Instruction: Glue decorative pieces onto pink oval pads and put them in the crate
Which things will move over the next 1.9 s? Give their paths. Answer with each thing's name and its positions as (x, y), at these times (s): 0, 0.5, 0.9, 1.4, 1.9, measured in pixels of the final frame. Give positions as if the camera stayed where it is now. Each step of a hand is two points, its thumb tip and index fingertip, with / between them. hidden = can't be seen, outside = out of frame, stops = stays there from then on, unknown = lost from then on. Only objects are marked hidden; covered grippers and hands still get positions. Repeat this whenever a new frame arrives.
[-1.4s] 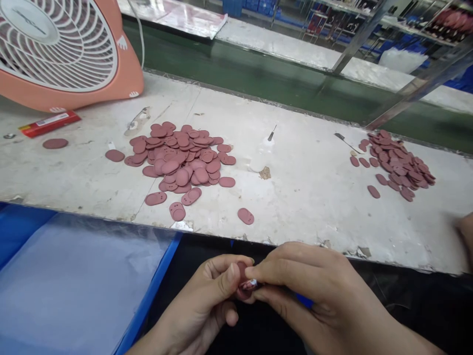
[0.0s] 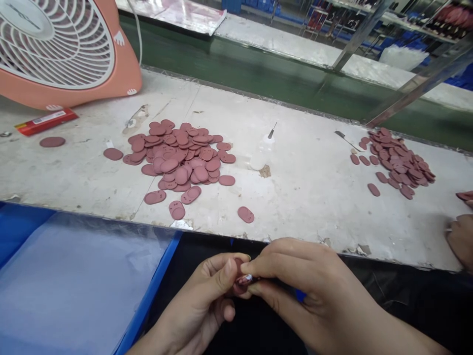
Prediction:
pink oval pad with small figurine: (241, 277) (235, 272) (231, 269) (222, 249) (101, 251)
left hand: (236, 260)/(246, 264) (229, 256)/(240, 260) (222, 251)/(238, 258) (227, 267)/(213, 269) (103, 253)/(98, 253)
right hand: (258, 282)/(244, 285) (250, 302)/(241, 254) (240, 279)/(228, 262) (232, 258)/(228, 249) unknown

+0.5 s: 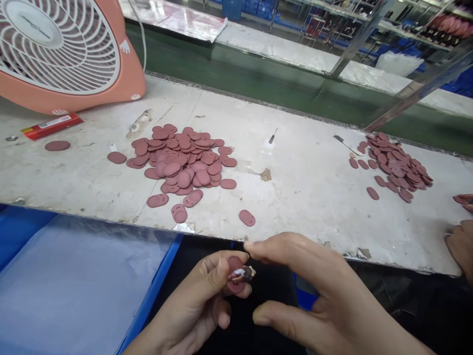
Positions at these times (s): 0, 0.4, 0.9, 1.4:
pink oval pad with small figurine: (237, 275) (234, 272) (224, 252) (103, 254)
left hand: (232, 259)/(242, 263) (225, 254)/(240, 261) (230, 270)/(216, 272) (105, 256)/(100, 256)
right hand: (253, 305)/(244, 257) (243, 282)/(232, 265) (234, 261)/(231, 252) unknown

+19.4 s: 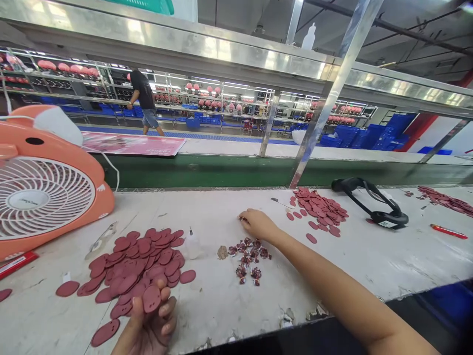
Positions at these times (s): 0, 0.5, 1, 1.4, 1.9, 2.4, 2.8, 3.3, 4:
pink oval pad: (152, 298) (173, 319) (197, 343) outside outside outside outside outside outside
small decorative figurine: hidden (238, 343) (229, 353) outside outside outside outside outside outside
right hand: (236, 220)/(237, 215) (240, 331)/(234, 348) outside/(217, 343) outside/(221, 344) outside outside outside outside outside

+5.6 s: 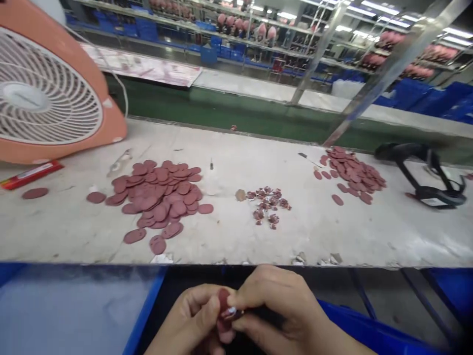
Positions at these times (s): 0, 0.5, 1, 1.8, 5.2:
pink oval pad: (224, 303) (218, 306) (211, 295) (202, 279) hidden
small decorative figurine: (231, 313) (229, 318) (215, 309) (196, 296) hidden
right hand: (236, 326)/(233, 312) (239, 337)/(234, 296) (255, 309)/(241, 292) (212, 294)/(199, 290) (276, 190)/(272, 191)

